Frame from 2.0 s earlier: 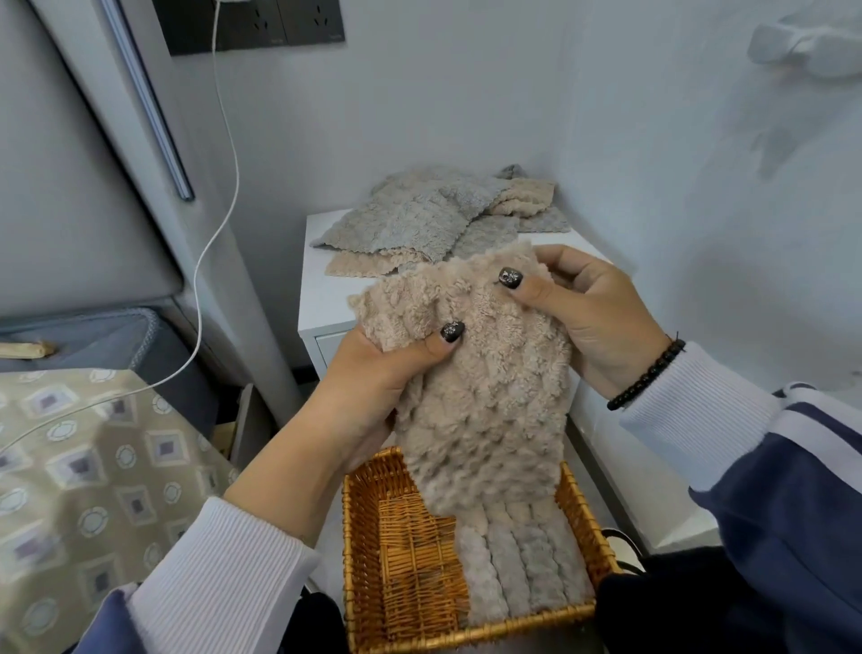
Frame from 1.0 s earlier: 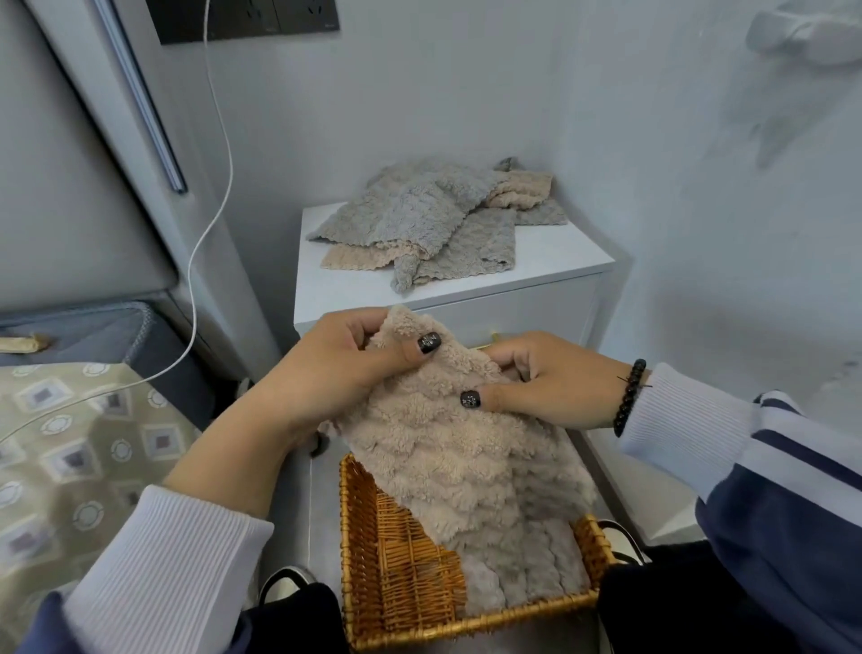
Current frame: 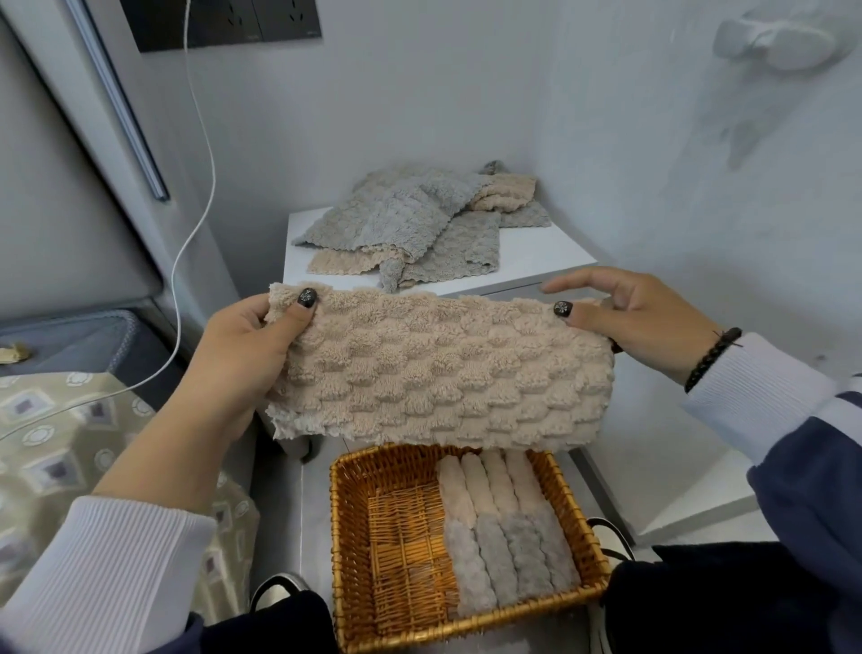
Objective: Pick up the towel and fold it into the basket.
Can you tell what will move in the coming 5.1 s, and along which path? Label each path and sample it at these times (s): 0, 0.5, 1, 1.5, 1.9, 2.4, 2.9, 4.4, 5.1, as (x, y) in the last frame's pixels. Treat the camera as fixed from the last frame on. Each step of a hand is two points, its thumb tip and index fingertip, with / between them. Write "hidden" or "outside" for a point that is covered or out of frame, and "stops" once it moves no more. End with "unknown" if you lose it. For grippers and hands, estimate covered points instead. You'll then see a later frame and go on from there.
beige textured towel: (439, 369) (427, 388) (438, 394) (451, 429) (430, 454) (431, 422) (425, 425) (478, 380) (457, 418)
left hand: (311, 295)/(327, 302) (312, 307)/(322, 319) (381, 315)/(389, 340) (406, 345)/(437, 350) (407, 362)/(434, 363) (403, 365)/(438, 339) (410, 370)/(437, 335) (446, 362)/(394, 404) (458, 392)/(458, 366)
right hand: (554, 309)/(537, 291) (553, 397)/(499, 397) (497, 386)/(500, 389) (434, 356)/(430, 359) (401, 392)/(388, 389) (406, 343)/(416, 337) (408, 360)/(402, 349) (497, 283)/(503, 282) (464, 293)/(478, 273)

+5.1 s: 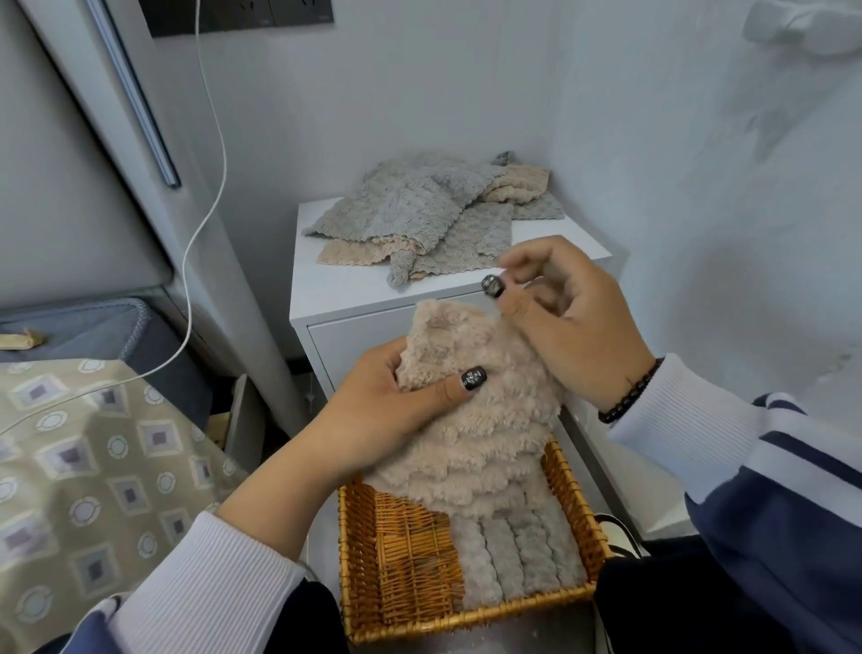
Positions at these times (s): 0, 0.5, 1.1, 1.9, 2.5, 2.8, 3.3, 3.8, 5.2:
beige textured towel: (471, 411) (448, 372) (473, 465) (451, 387) (469, 368) (479, 372) (502, 374) (497, 415) (424, 497)
left hand: (474, 385)/(472, 358) (421, 332)/(414, 320) (482, 386)/(488, 378) (380, 291)/(394, 289) (437, 372)/(439, 346) (434, 383)/(444, 361) (429, 399)/(447, 350) (448, 398)/(452, 397) (426, 467)/(414, 471)
right hand: (481, 284)/(495, 263) (472, 345)/(463, 332) (453, 429)/(448, 399) (476, 359)/(445, 348) (505, 352)/(481, 334) (523, 377)/(492, 344) (561, 373)/(517, 348) (532, 390)/(531, 393) (429, 530)/(423, 473)

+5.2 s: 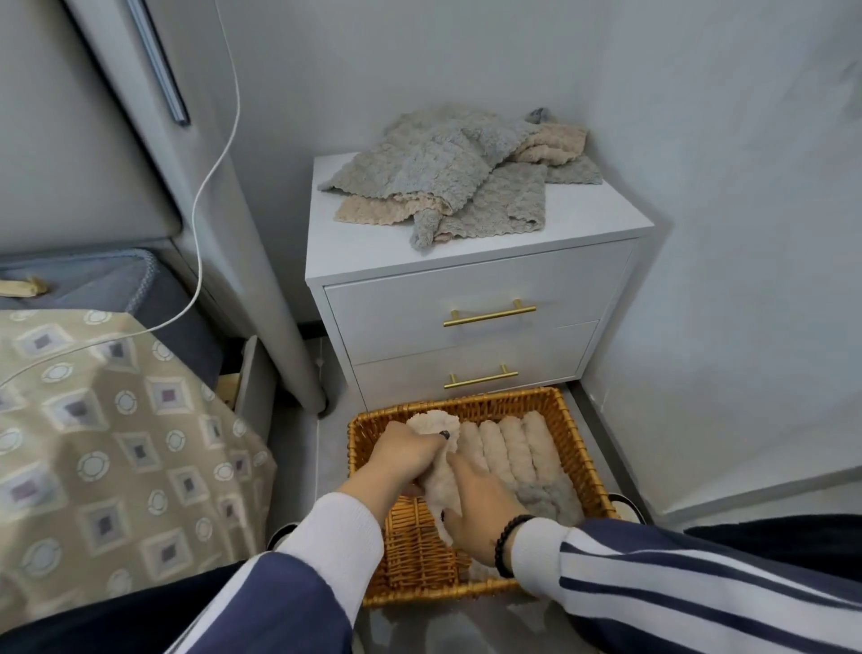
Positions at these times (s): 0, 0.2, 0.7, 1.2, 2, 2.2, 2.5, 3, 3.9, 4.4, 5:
left hand: (442, 439)/(430, 442) (441, 442)/(423, 448) (415, 441)/(411, 456) (427, 442)/(417, 458) (454, 430)/(448, 442) (447, 431)/(440, 447) (449, 428)/(435, 447) (423, 433)/(422, 445) (447, 391)/(438, 394) (445, 297)/(447, 304) (382, 213)/(402, 218)
right hand: (444, 503)/(439, 445) (446, 506)/(437, 445) (434, 501)/(430, 455) (442, 497)/(435, 503) (439, 507)/(434, 507) (432, 504)/(428, 511) (432, 514)/(432, 511) (450, 506)/(443, 507) (539, 424)/(529, 426) (521, 306)/(504, 310) (470, 220)/(466, 211)

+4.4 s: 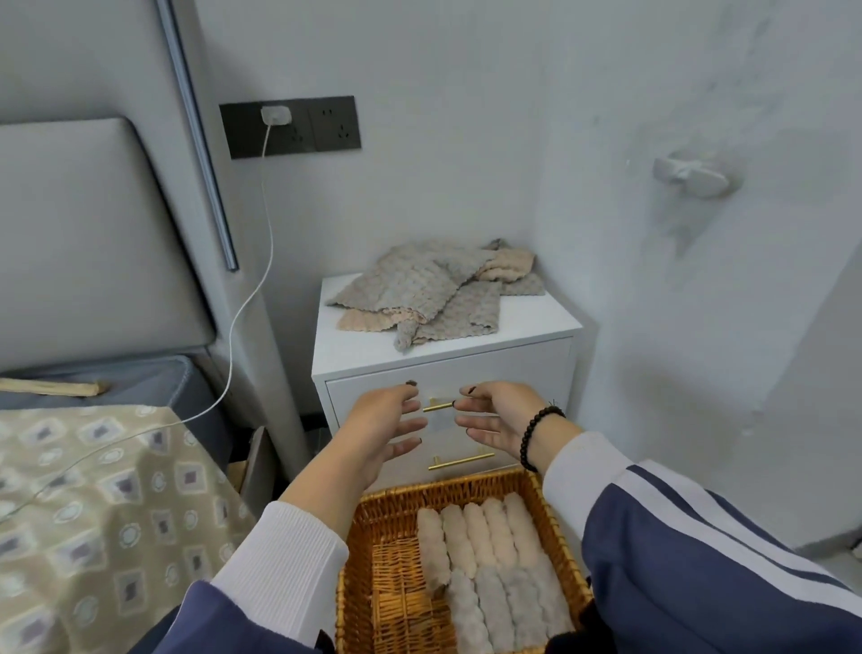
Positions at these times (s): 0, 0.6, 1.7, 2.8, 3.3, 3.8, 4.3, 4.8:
gray textured towel: (411, 281) (411, 281) (402, 273) (404, 355) (433, 463) (437, 488) (428, 462) (455, 415)
left hand: (413, 385)/(416, 391) (369, 329)/(383, 331) (369, 323)/(382, 323) (379, 351)/(375, 326) (425, 413)/(458, 404) (419, 416)/(444, 412) (404, 394)/(418, 389) (350, 415)/(371, 411)
right hand: (472, 391)/(459, 394) (439, 327)/(434, 320) (431, 283)/(432, 273) (431, 408)/(424, 393) (448, 374)/(423, 331) (440, 410)/(424, 422) (445, 387)/(445, 376) (504, 329)/(504, 334)

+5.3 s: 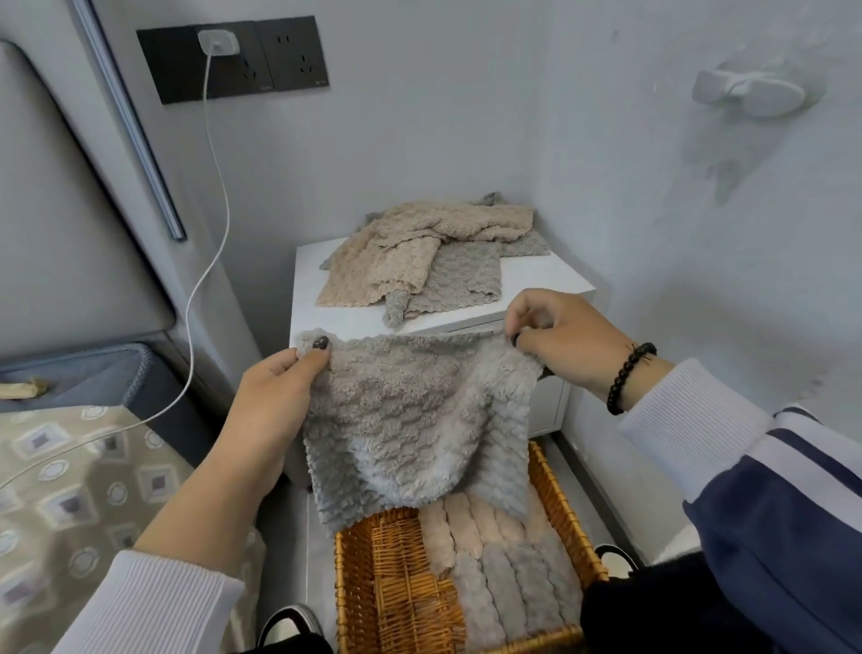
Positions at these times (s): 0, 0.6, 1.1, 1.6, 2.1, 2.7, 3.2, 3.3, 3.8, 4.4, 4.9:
gray textured towel: (418, 418) (405, 412) (399, 452) (401, 438) (425, 480) (438, 445) (439, 442) (440, 445) (410, 429) (428, 424) (421, 409)
left hand: (326, 345)/(345, 365) (346, 349)/(349, 367) (338, 350)/(359, 367) (348, 354)/(373, 354) (396, 362)/(409, 357) (407, 352)/(439, 333) (427, 356)/(440, 337) (421, 358)/(433, 339) (367, 353)/(385, 339) (356, 349)/(374, 345) (362, 350)/(376, 331)
right hand: (521, 339)/(506, 339) (489, 398)/(429, 404) (438, 392)/(423, 394) (415, 372)/(401, 379) (395, 364)/(390, 368) (421, 327)/(426, 338) (428, 329)/(438, 342) (428, 331)/(439, 344) (451, 357)/(468, 367) (463, 351)/(473, 331) (465, 352)/(448, 325)

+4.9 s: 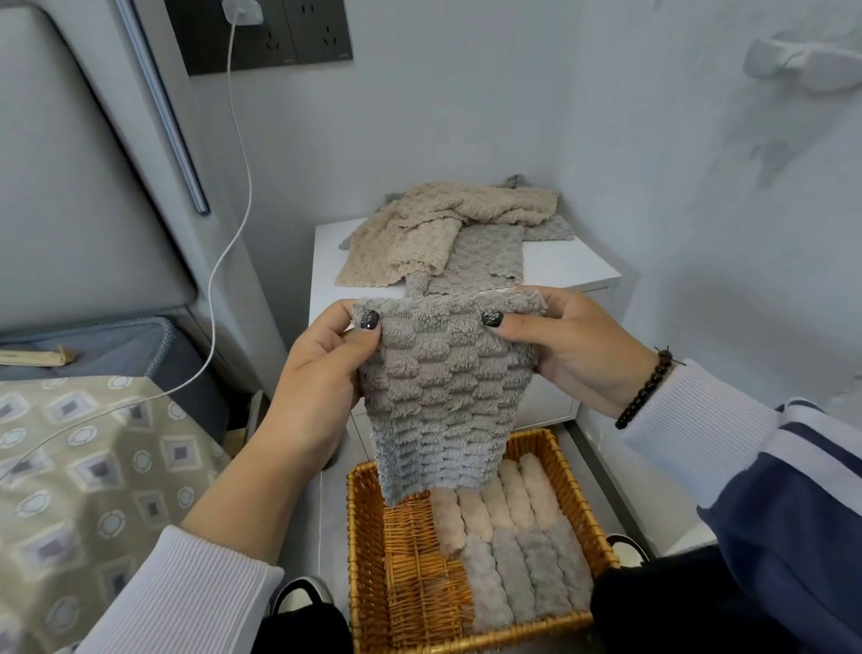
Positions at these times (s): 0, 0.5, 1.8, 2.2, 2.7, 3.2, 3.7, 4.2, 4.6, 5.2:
gray textured towel: (444, 388) (467, 414) (513, 474) (491, 424) (498, 411) (471, 358) (451, 375) (422, 389) (424, 414) (424, 393)
left hand: (387, 327)/(401, 308) (425, 347)/(440, 335) (490, 413)/(502, 371) (486, 424)/(490, 397) (466, 453)/(456, 438) (356, 349)/(362, 345) (320, 331)/(343, 349) (371, 338)/(380, 357) (396, 351)/(421, 365) (379, 336)/(387, 328)
right hand: (492, 333)/(473, 306) (487, 283)/(483, 256) (504, 381)/(490, 371) (479, 350)/(502, 369) (555, 285)/(591, 321) (575, 268)/(589, 298) (541, 265)/(561, 290) (446, 322)/(465, 332) (418, 347)/(425, 350) (460, 334)/(450, 294)

